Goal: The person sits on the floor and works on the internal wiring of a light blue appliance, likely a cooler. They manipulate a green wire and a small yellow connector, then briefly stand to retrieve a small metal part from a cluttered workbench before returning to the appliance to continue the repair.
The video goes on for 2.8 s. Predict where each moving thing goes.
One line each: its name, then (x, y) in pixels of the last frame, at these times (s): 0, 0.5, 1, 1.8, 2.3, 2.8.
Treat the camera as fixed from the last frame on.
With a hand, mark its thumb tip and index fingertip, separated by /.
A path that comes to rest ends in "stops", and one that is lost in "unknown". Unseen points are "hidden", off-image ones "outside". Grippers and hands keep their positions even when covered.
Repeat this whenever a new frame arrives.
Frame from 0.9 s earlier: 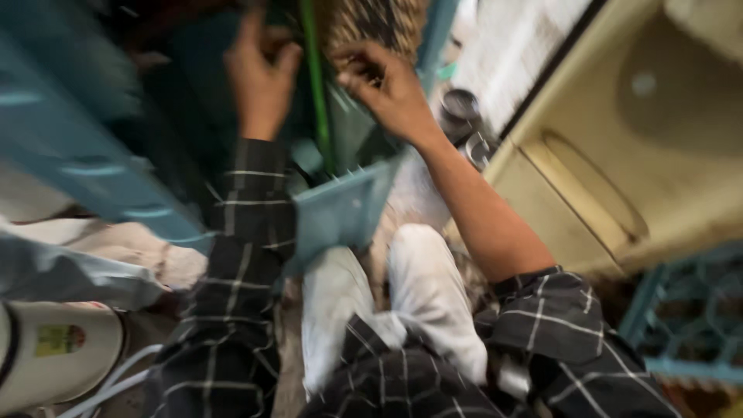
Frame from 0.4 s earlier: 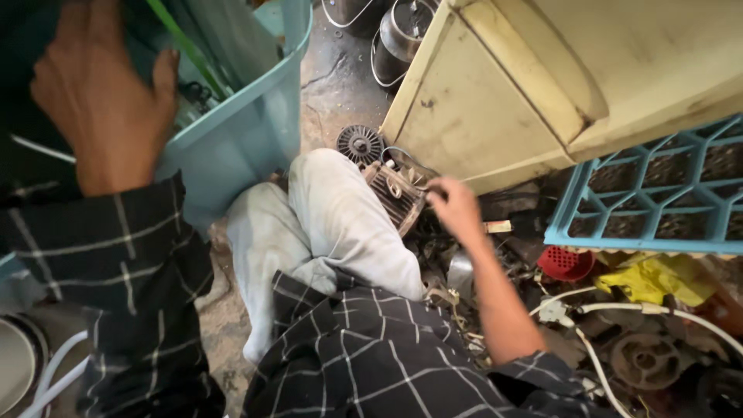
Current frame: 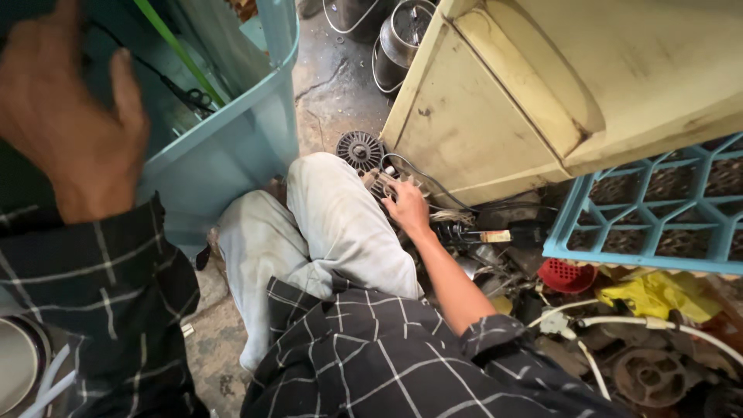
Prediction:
black electrical tape roll: (389, 190) (362, 199) (323, 215) (325, 203) (315, 207) (312, 206)
left hand: (108, 78)/(79, 21) (343, 231)/(313, 166) (335, 237)/(293, 168) (345, 232)/(288, 170) (324, 218)/(288, 166) (326, 217)/(285, 168)
right hand: (382, 201)/(390, 183) (363, 209)/(381, 171) (338, 226)/(326, 203) (341, 221)/(337, 188) (340, 211)/(334, 198) (333, 207)/(332, 197)

